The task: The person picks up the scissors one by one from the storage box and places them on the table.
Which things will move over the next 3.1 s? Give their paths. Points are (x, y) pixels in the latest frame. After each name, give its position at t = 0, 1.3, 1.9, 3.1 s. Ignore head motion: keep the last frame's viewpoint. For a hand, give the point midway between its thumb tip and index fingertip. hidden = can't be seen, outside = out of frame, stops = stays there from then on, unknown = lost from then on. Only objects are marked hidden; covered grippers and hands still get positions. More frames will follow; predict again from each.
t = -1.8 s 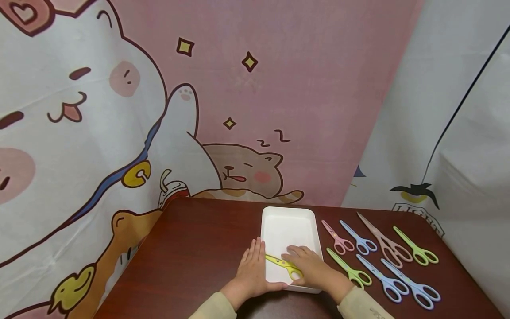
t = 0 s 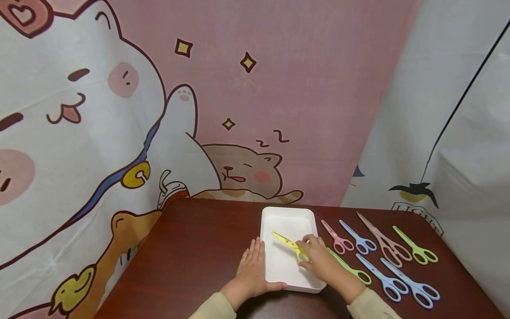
small yellow scissors: (292, 245) (315, 238) (329, 240) hidden
right hand: (303, 254) (324, 247) (339, 249) unknown

